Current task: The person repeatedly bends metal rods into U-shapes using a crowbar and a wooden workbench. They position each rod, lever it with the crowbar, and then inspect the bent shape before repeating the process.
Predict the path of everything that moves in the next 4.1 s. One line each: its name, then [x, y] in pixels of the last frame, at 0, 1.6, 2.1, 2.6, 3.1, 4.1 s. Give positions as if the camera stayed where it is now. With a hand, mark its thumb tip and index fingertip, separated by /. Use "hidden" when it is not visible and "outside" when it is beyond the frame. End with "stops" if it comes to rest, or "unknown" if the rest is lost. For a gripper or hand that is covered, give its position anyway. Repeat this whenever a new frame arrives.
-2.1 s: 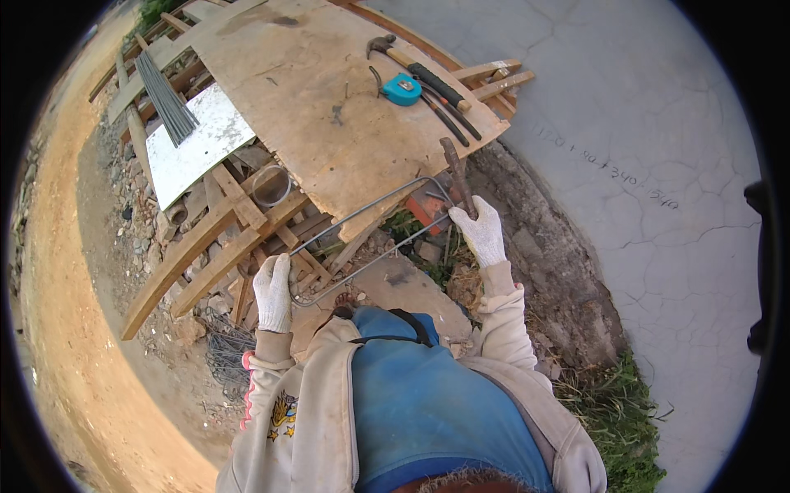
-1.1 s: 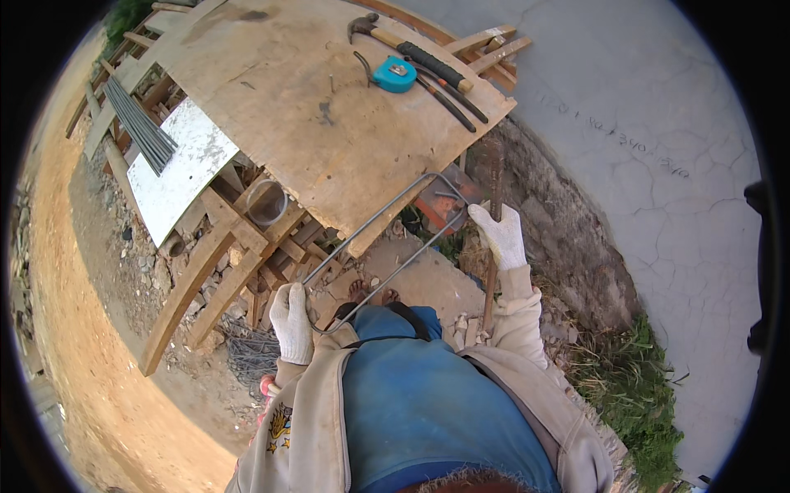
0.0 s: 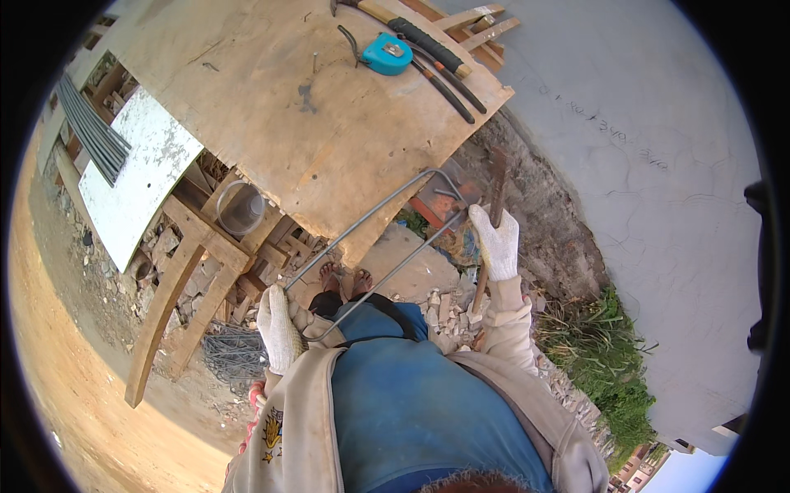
bent rectangular steel rod loop: [374, 253] [359, 227] [356, 222] [348, 218] [345, 218] [363, 222]
rusty crowbar-like bending bar: [491, 234] [498, 250] [516, 242] [524, 217] [523, 211] [527, 250]
left hand: [272, 286]/[287, 293] [257, 253]/[259, 253] [258, 249]/[258, 248] [256, 246]/[255, 246] [255, 245]/[253, 243] [275, 238]/[277, 240]
right hand: [472, 209]/[476, 223] [499, 261]/[494, 257] [512, 240]/[512, 243] [502, 217]/[507, 213] [498, 214]/[505, 207] [497, 231]/[509, 233]

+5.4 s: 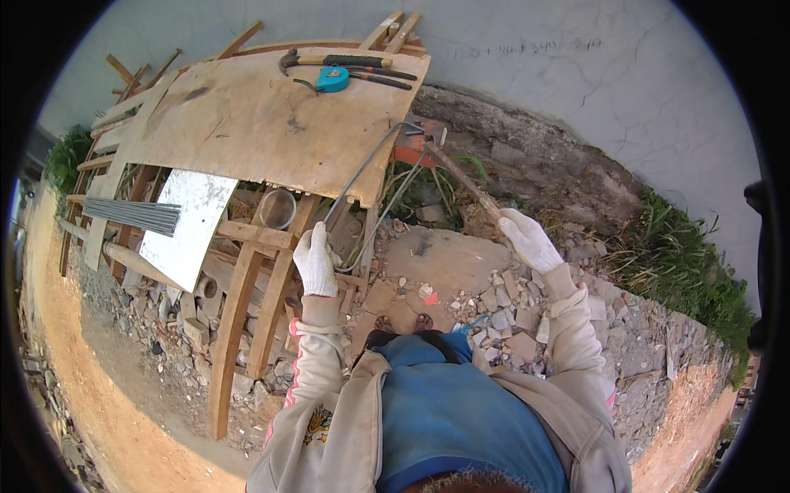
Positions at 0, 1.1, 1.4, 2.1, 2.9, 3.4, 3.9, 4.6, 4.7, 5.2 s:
bent rectangular steel rod loop: [374, 195] [378, 192] [379, 194] [379, 193] [378, 196] [374, 194] [386, 197] [386, 116] [398, 145] [443, 259]
rusty crowbar-like bending bar: [500, 219] [505, 231] [463, 258] [472, 247] [403, 285] [354, 261] [399, 274] [459, 153] [477, 158] [554, 236]
left hand: [319, 223]/[328, 233] [325, 222]/[334, 235] [330, 219]/[341, 232] [328, 218]/[339, 229] [329, 218]/[341, 230] [330, 221]/[339, 233] [347, 231]/[354, 240] [328, 170]/[338, 181] [327, 202]/[339, 211] [376, 301]/[383, 303]
right hand: [501, 221]/[499, 216] [544, 297]/[541, 314] [475, 334]/[469, 346] [492, 327]/[486, 341] [388, 332]/[386, 341] [303, 306]/[313, 309] [361, 338]/[371, 339] [417, 309]/[428, 305] [434, 279]/[444, 279] [494, 253]/[493, 240]

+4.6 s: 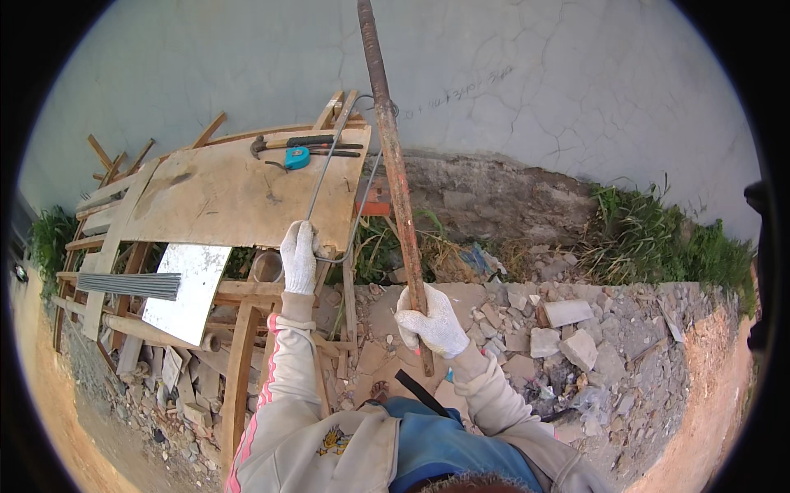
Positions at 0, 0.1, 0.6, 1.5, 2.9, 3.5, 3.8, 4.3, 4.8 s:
bent rectangular steel rod loop: [344, 176] [357, 197] [410, 275] [430, 299] [445, 295] [434, 300] [438, 300] [425, 292] [421, 310]
rusty crowbar-like bending bar: [399, 185] [414, 187] [490, 228] [496, 245] [473, 216] [445, 233] [451, 214] [448, 219] [436, 243]
left hand: [307, 225]/[315, 233] [310, 250]/[320, 257] [364, 328]/[370, 331] [389, 240]/[402, 265] [417, 243]/[411, 229] [419, 268]/[393, 238] [457, 288]/[418, 237] [408, 268]/[388, 239] [374, 254]/[367, 237]
right hand: [396, 310]/[404, 307] [404, 285]/[413, 286] [445, 253]/[444, 247] [458, 288]/[456, 292] [449, 286]/[447, 288] [443, 300]/[442, 301] [439, 302]/[438, 301] [450, 284]/[442, 281] [442, 299]/[427, 285]

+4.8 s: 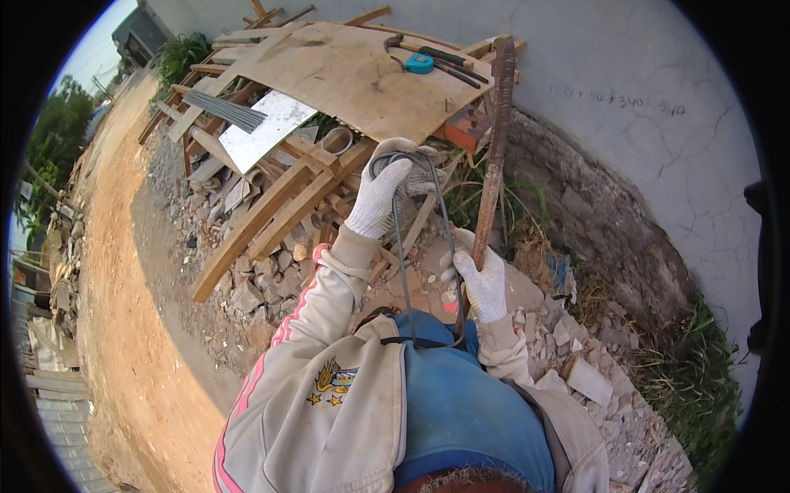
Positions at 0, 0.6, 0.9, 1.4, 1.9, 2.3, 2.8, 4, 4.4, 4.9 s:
bent rectangular steel rod loop: [426, 246] [431, 234] [420, 226] [361, 246] [348, 252] [361, 247] [366, 263] [415, 162] [415, 165] [417, 158]
rusty crowbar-like bending bar: [489, 197] [492, 185] [486, 172] [394, 191] [376, 205] [396, 187] [316, 296] [382, 226] [468, 204] [450, 220]
left hand: [406, 162]/[413, 146] [362, 148]/[399, 142] [350, 171]/[377, 160] [297, 211]/[323, 199] [298, 215]/[312, 210] [320, 224]/[329, 215] [357, 252]/[361, 261] [358, 188]/[364, 185] [361, 191]/[361, 186] [358, 178]/[358, 182]
right hand: [456, 253]/[457, 233] [456, 244]/[454, 237] [447, 236]/[445, 230] [387, 259]/[386, 254] [368, 265]/[371, 263] [380, 253]/[386, 251] [375, 290]/[373, 275] [444, 249]/[447, 231] [466, 268]/[480, 267] [441, 285]/[449, 289]

